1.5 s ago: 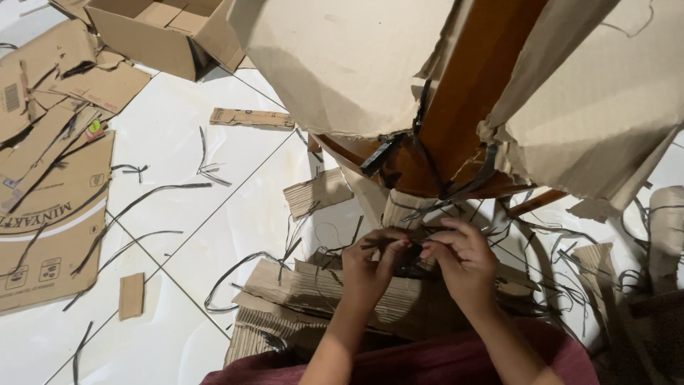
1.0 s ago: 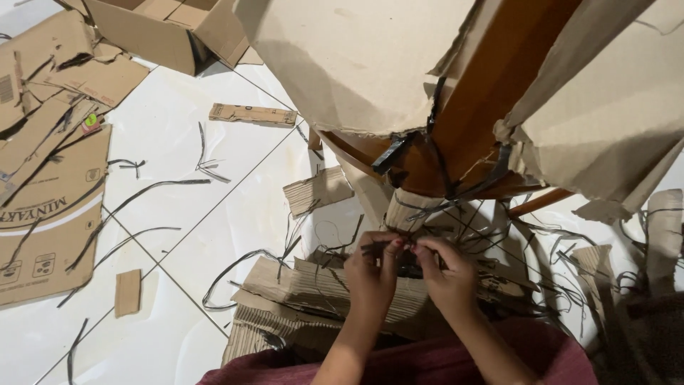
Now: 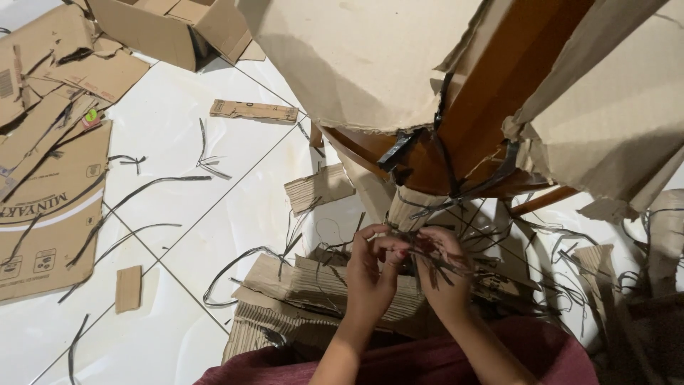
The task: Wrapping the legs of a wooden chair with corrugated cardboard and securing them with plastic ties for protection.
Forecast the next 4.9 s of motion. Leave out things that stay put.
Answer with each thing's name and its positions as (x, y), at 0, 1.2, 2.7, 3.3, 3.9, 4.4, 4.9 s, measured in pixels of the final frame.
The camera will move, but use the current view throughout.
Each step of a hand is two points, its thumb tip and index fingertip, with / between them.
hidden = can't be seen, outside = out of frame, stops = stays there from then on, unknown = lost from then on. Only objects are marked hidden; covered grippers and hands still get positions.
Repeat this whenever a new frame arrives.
black plastic tie: (417, 247) (421, 237) (409, 239) (407, 232) (400, 223) stops
left hand: (402, 249)/(389, 231) (420, 239)/(403, 235) (417, 249)/(385, 224) (385, 234)/(362, 234) unknown
right hand: (417, 248)/(423, 232) (433, 253)/(425, 246) (422, 241)/(412, 240) (444, 220)/(433, 221) (366, 300)/(364, 283) (339, 259)/(338, 257) (339, 267)/(324, 259)

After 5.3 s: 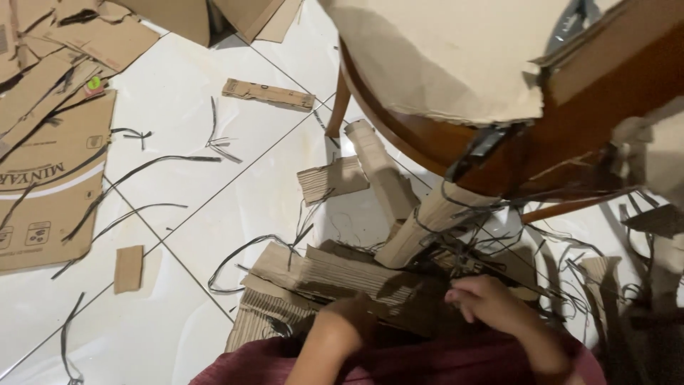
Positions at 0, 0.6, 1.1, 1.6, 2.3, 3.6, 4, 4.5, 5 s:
black plastic tie: (453, 287) (465, 224) (413, 232) (413, 257) (423, 270) (409, 265) (404, 264) (411, 250) (426, 247)
left hand: (376, 327)/(381, 316) (398, 230)/(395, 231) (369, 223)/(380, 220) (415, 260)/(411, 257) (419, 279)/(429, 269) (411, 273)/(412, 272) (402, 266)/(408, 271) (370, 242)/(380, 255) (417, 256)/(417, 258)
right hand: (451, 293)/(450, 299) (472, 229)/(476, 234) (439, 241)/(445, 256) (439, 284)/(428, 278) (439, 283)/(433, 264) (420, 267)/(413, 257) (430, 264)/(419, 256) (448, 239)/(437, 238) (453, 242)/(442, 252)

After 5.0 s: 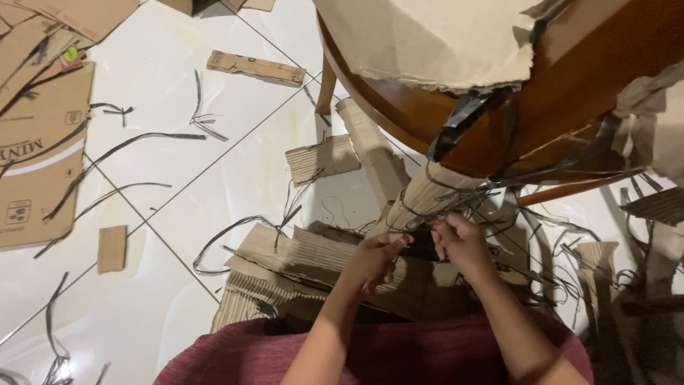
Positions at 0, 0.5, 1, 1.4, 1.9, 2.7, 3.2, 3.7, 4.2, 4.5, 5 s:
black plastic tie: (416, 229) (410, 247) (409, 242) (404, 235) (402, 236) (405, 241) (394, 230) stops
stack of corrugated cardboard strips: (347, 271) (347, 271) (347, 271) (347, 271) (347, 271) (347, 271) (347, 271) (340, 283) (341, 296) (340, 299) (338, 309)
left hand: (405, 238)/(406, 240) (409, 241)/(408, 237) (412, 242)/(408, 238) (408, 244)/(406, 235) (409, 252)/(404, 245) (397, 257)/(399, 241) (370, 257)/(362, 236) (363, 307)/(369, 275) (373, 339)/(367, 308) (380, 334)/(367, 319) (379, 338)/(369, 325)
right hand: (444, 225)/(432, 234) (425, 265)/(417, 266) (418, 247)/(414, 241) (406, 239)/(408, 237) (408, 243)/(409, 236) (412, 237)/(412, 238) (444, 236)/(442, 232) (417, 313)/(409, 307) (429, 257)/(423, 261) (416, 257)/(415, 260) (435, 256)/(432, 243)

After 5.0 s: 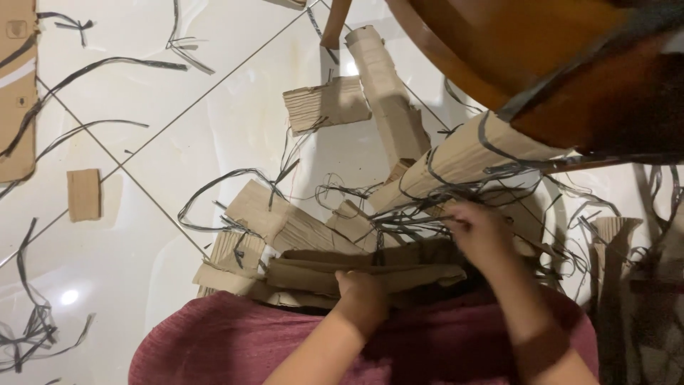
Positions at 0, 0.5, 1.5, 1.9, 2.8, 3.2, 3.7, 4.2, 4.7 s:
frayed black plastic strip: (422, 220) (434, 237) (486, 212) (488, 210) (464, 205) (468, 203) (430, 238) (492, 238) hidden
stack of corrugated cardboard strips: (342, 276) (340, 277) (349, 260) stops
left hand: (384, 307)/(372, 292) (383, 303)/(373, 290) (445, 256)/(445, 241) (453, 264)/(449, 241) (413, 270)/(406, 262) (405, 239)/(406, 229) (406, 219)/(414, 224) (385, 255)/(379, 259) (369, 277)/(368, 271)
right hand: (452, 228)/(449, 213) (439, 240)/(449, 244) (542, 197)/(535, 191) (528, 200)/(517, 196) (466, 209)/(467, 208) (499, 197)/(492, 197) (452, 246)/(445, 256) (498, 238)/(502, 252) (454, 185)/(459, 188)

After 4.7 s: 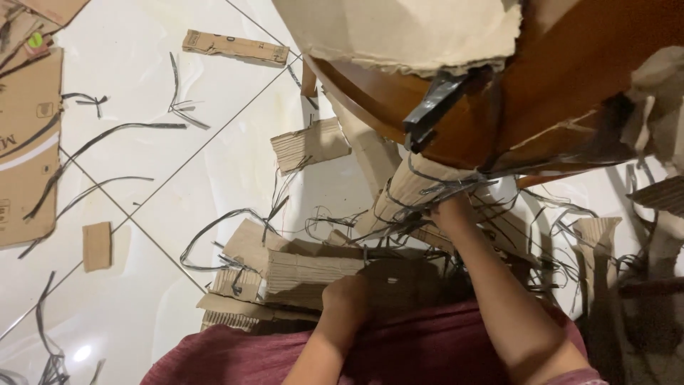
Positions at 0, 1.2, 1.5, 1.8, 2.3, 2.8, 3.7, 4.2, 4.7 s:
thin black plastic tie: (438, 214) (434, 263) (410, 264) (423, 219) (402, 218) (388, 239) (394, 241) (398, 247) (391, 250)
left hand: (363, 298)/(363, 293) (415, 264)/(424, 266) (415, 270)/(419, 270) (378, 239)/(368, 230) (358, 202)/(370, 193) (375, 246)/(376, 250) (391, 245)/(394, 249) (397, 256)/(401, 255) (387, 256)/(388, 243)
right hand: (438, 204)/(443, 206) (451, 292)/(446, 292) (415, 276)/(419, 276) (471, 208)/(471, 205) (428, 196)/(429, 200) (415, 224)/(414, 233) (417, 249)/(415, 242) (412, 252)/(418, 272) (409, 259)/(400, 262)

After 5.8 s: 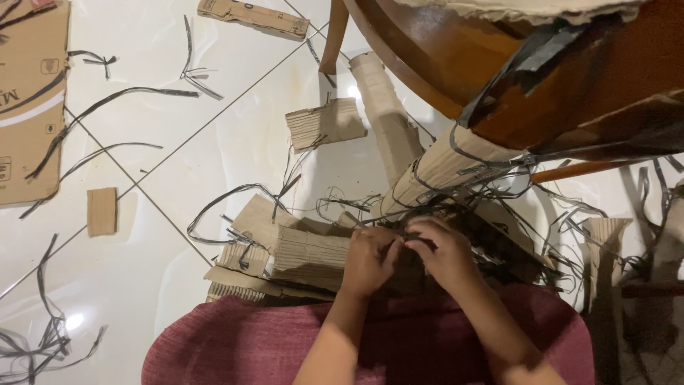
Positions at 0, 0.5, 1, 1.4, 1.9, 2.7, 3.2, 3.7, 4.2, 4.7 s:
thin black plastic tie: (399, 231) (387, 222) (398, 237) (390, 220) (397, 211) (406, 221) (396, 217) stops
left hand: (399, 241)/(403, 239) (384, 223)/(383, 225) (401, 245)/(401, 246) (357, 222)/(368, 232) (359, 209)/(363, 218) (400, 220)/(396, 218) (403, 221)/(399, 216) (401, 229)/(397, 224) stops
right hand: (408, 238)/(407, 228) (401, 236)/(394, 236) (403, 249)/(399, 245) (420, 223)/(418, 222) (425, 208)/(428, 213) (419, 233)/(418, 229) (408, 229)/(409, 223) (402, 219)/(404, 215) (395, 221)/(397, 220) (402, 224)/(402, 218)

